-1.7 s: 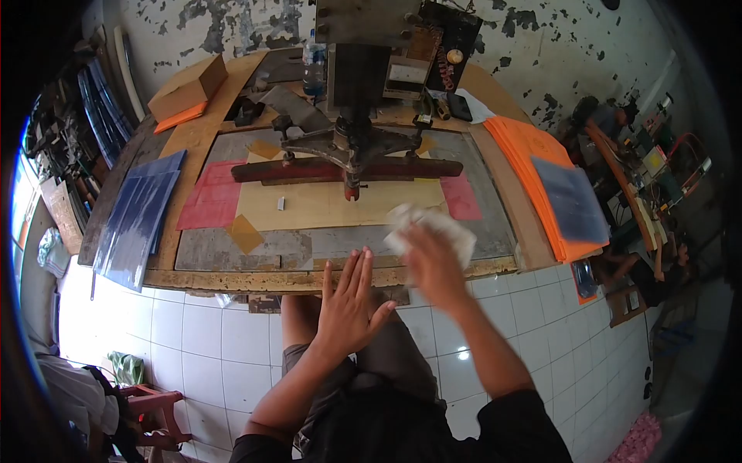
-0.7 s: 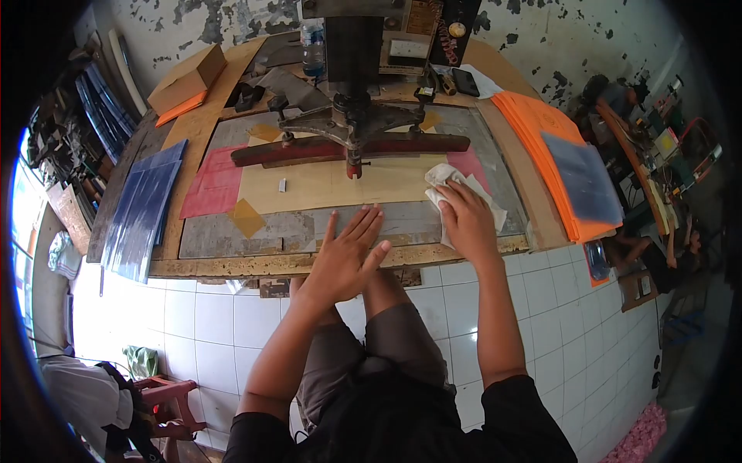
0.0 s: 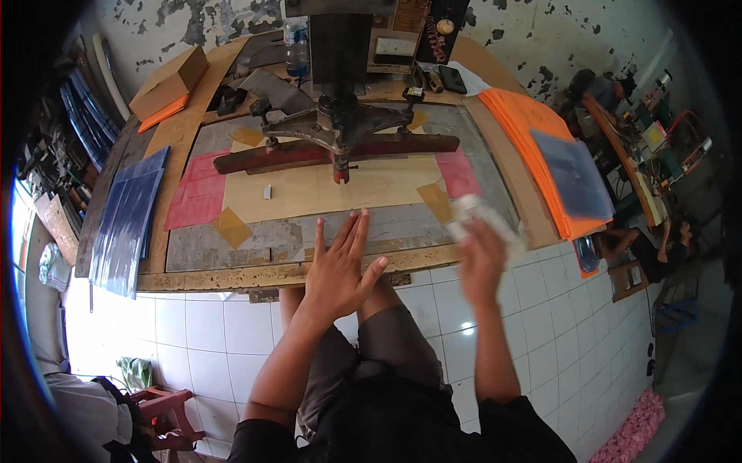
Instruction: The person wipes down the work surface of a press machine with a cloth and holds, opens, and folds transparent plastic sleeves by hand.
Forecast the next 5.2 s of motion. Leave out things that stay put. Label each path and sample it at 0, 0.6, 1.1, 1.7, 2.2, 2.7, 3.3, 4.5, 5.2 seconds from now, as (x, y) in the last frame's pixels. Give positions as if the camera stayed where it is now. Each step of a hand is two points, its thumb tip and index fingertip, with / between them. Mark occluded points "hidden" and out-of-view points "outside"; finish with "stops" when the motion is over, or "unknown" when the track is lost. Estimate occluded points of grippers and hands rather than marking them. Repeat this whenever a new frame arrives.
white wiping cloth: (487, 225) (499, 219) (489, 202) (405, 231) (371, 212) (462, 186) (524, 200) (524, 200) (497, 181)
transparent plastic sleeve: (392, 235) (394, 237) (390, 238) (364, 241) (355, 244) (368, 240) (369, 241) (357, 242) (353, 246)
left hand: (381, 258)/(360, 211) (383, 262)/(374, 225) (386, 269)/(373, 230) (389, 316)/(380, 271) (388, 314)/(379, 271) (387, 313)/(380, 271) (365, 307)/(375, 272) (352, 274)/(348, 249) (359, 286)/(352, 249)
right hand: (460, 245)/(461, 227) (471, 230)/(470, 212) (466, 205)/(467, 187) (393, 251)/(383, 232) (360, 233)/(346, 215) (437, 190)/(430, 173) (438, 295)/(442, 265) (473, 183)/(486, 156) (502, 185)/(502, 164)

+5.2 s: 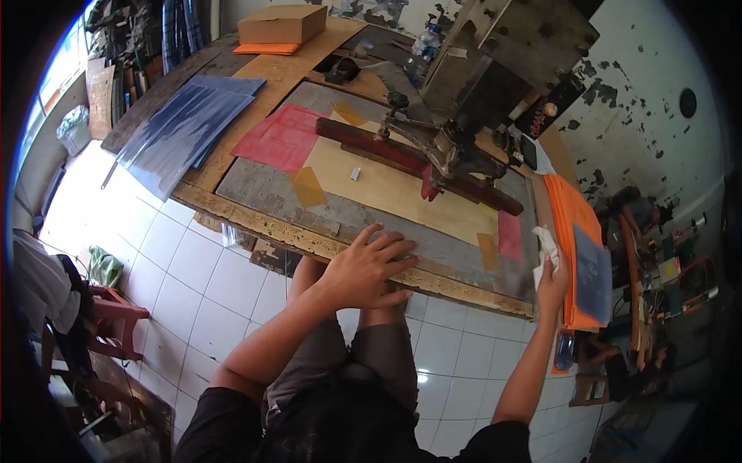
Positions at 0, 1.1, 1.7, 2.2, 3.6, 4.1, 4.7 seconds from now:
white wiping cloth: (545, 255) (441, 218) (434, 229) (533, 252) (520, 279) (513, 255) (467, 274)
transparent plastic sleeve: (420, 257) (396, 251) (414, 262) (432, 264) (444, 263) (443, 264) (430, 260)
left hand: (410, 294)/(416, 259) (406, 293)/(410, 261) (411, 290)/(416, 257) (412, 291)/(417, 258) (416, 264)/(418, 230) (425, 269)/(429, 247) (428, 252)/(435, 235)
right hand: (543, 260)/(549, 243) (451, 229)/(444, 211) (442, 246)/(433, 222) (525, 257)/(526, 243) (498, 289)/(504, 272) (482, 265)/(487, 244) (439, 300)/(438, 275)

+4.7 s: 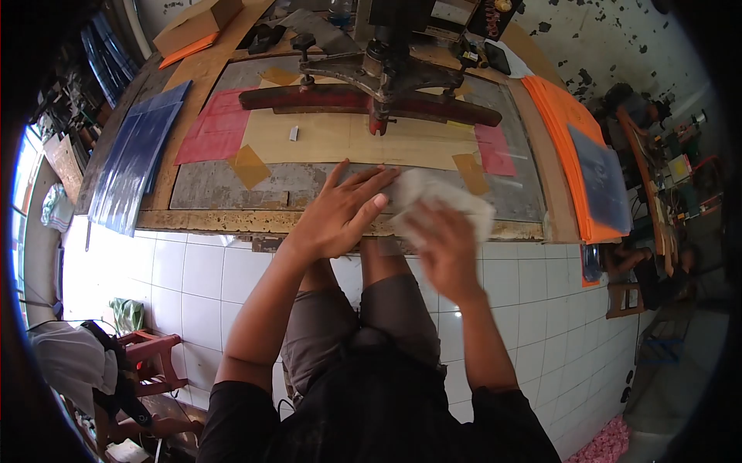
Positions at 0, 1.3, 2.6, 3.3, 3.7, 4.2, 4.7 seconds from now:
white wiping cloth: (443, 208) (576, 204) stops
transparent plastic sleeve: (392, 204) (389, 229) (406, 309) (389, 271) (360, 226) (349, 203) (357, 205)
left hand: (381, 196)/(393, 172) (299, 209)/(332, 172) (381, 318)/(392, 295) (356, 312)/(375, 309) (308, 260)/(313, 239) (298, 179)/(299, 163) (298, 175)/(297, 158)
right hand: (423, 244)/(412, 217) (461, 256)/(469, 219) (473, 295)/(453, 290) (424, 245)/(430, 205) (411, 212)/(412, 175) (400, 177)/(398, 145) (452, 176)/(450, 160)

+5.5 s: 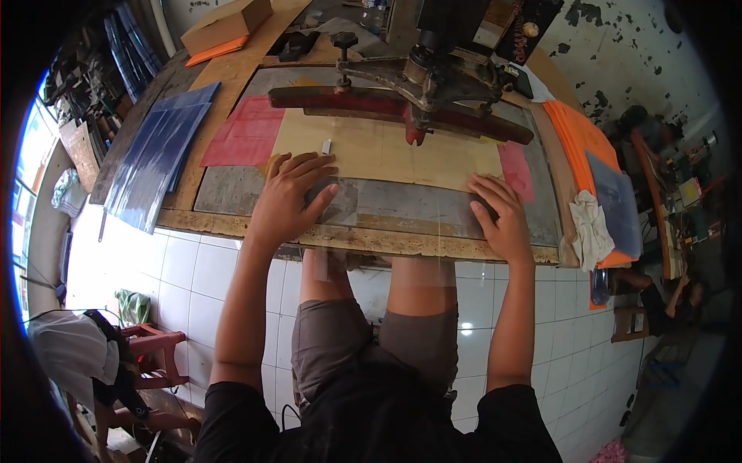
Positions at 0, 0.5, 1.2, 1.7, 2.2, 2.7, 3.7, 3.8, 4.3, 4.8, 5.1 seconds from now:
left hand: (331, 188)/(332, 171) (335, 189)/(331, 172) (333, 188)/(332, 171) (331, 188)/(331, 171) (286, 228)/(281, 205) (293, 245)/(269, 219) (293, 245)/(270, 220) unknown

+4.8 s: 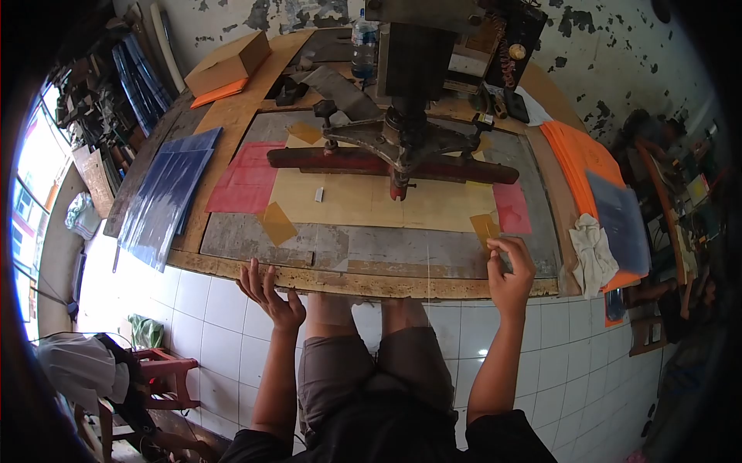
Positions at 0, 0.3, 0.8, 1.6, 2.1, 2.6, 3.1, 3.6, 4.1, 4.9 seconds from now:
transparent plastic sleeve: (388, 257) (388, 257) (387, 258) (378, 264) (383, 232) (384, 235) stops
right hand: (495, 253)/(493, 241) (494, 252)/(491, 242) (496, 253)/(492, 242) (468, 217)/(475, 195) (456, 187)/(461, 170) (463, 191)/(466, 181) (459, 195)/(459, 187) (450, 208)/(450, 202) stops

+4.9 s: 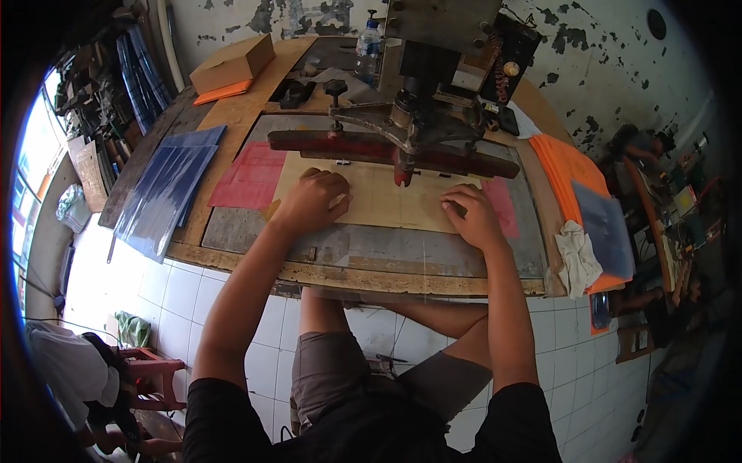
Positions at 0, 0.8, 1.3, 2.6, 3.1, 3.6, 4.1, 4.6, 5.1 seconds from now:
white wiping cloth: (577, 258) (577, 258) (577, 258) (439, 217) (371, 219) (354, 193) (455, 204) (451, 204) (369, 234)
transparent plastic sleeve: (386, 235) (386, 240) (386, 240) (365, 247) (363, 249) (371, 253) (381, 240) (381, 240) (374, 246)
left hand: (344, 200)/(345, 195) (335, 182)/(328, 187) (329, 178)/(320, 184) (331, 295)/(323, 272) (332, 294)/(322, 271) (330, 294)/(322, 272) (328, 293)/(321, 272) (327, 294)/(321, 273) (323, 291)/(313, 274)
right hand: (446, 205)/(445, 201) (478, 182)/(479, 196) (488, 182)/(493, 185) (420, 239)/(416, 218) (358, 242)/(360, 213) (335, 209)/(341, 185) (435, 211)/(440, 192) (434, 215)/(433, 195) (349, 258)/(346, 233)

